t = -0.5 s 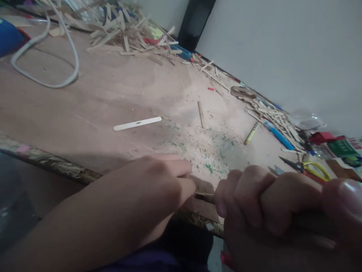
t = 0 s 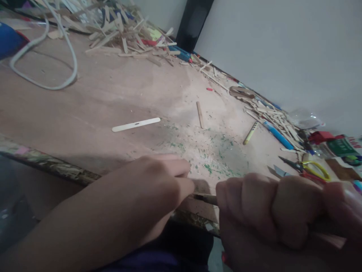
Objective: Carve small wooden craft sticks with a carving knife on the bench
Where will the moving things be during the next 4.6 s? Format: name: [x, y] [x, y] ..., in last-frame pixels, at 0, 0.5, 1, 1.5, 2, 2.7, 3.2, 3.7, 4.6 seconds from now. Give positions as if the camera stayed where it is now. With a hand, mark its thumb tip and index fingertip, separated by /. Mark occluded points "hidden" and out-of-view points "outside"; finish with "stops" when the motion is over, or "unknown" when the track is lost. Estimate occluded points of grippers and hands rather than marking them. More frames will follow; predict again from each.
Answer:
carving knife with olive wooden handle: [263, 212] [265, 209] [251, 195] [259, 201] [238, 189] [263, 196] [252, 196] stops
small wooden craft stick: [196, 195] [195, 196] [194, 196] [195, 196] [193, 195] [195, 201] [196, 204] stops
left hand: [164, 193]/[176, 213] [168, 192]/[176, 211] [160, 190]/[179, 208] [169, 186]/[174, 209] [160, 186]/[177, 208] [172, 178]/[181, 194] [164, 183]/[178, 203] [169, 183]/[179, 203] [168, 183]/[178, 202]

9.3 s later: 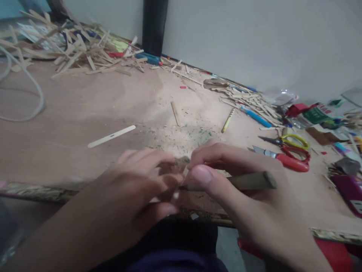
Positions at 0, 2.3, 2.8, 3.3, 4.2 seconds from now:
carving knife with olive wooden handle: [232, 183] hidden hidden [218, 156] [281, 147]
small wooden craft stick: [179, 187] hidden hidden [199, 151] [199, 151]

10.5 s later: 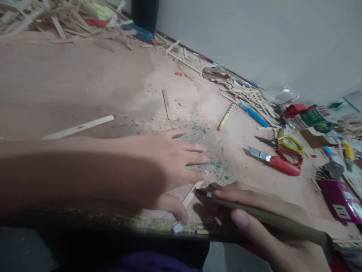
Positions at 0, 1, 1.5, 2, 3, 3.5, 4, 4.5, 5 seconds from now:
carving knife with olive wooden handle: [263, 216] [283, 214] [271, 207] [275, 198] [273, 204] [263, 199] [262, 195] [263, 193] [263, 192]
small wooden craft stick: [192, 193] [200, 189] [203, 183] [190, 186] [181, 183] [187, 189] [194, 193] stops
left hand: [188, 221]/[203, 179] [164, 171]/[164, 183] [176, 161]/[180, 173] [190, 193]/[178, 178] [187, 182]/[186, 173] [189, 205]/[169, 182] [198, 207]/[172, 191] [199, 208]/[175, 190] [198, 203]/[181, 183]
right hand: [225, 205]/[215, 197] [244, 192]/[244, 199] [235, 190]/[231, 191] [230, 186]/[227, 188] [223, 189]/[225, 195] [226, 187]/[220, 185] [224, 190]/[217, 185] [220, 189]/[215, 181] [221, 190]/[217, 183]

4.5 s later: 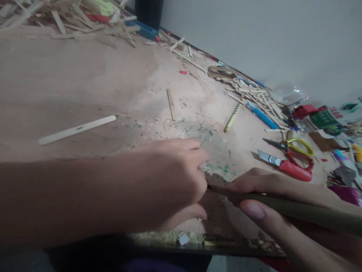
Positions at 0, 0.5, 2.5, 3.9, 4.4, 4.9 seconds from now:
carving knife with olive wooden handle: [286, 207] [287, 206] [273, 193] hidden [270, 196] [266, 196]
small wooden craft stick: [203, 199] [203, 200] [197, 192] [196, 195] [196, 190] [196, 191]
left hand: [206, 216]/[181, 195] [204, 211]/[187, 189] [204, 221]/[183, 180] [201, 221]/[179, 185] [200, 213]/[184, 177] [200, 217]/[183, 175]
right hand: [233, 199]/[226, 189] [234, 200]/[229, 192] [240, 186]/[232, 200] unknown

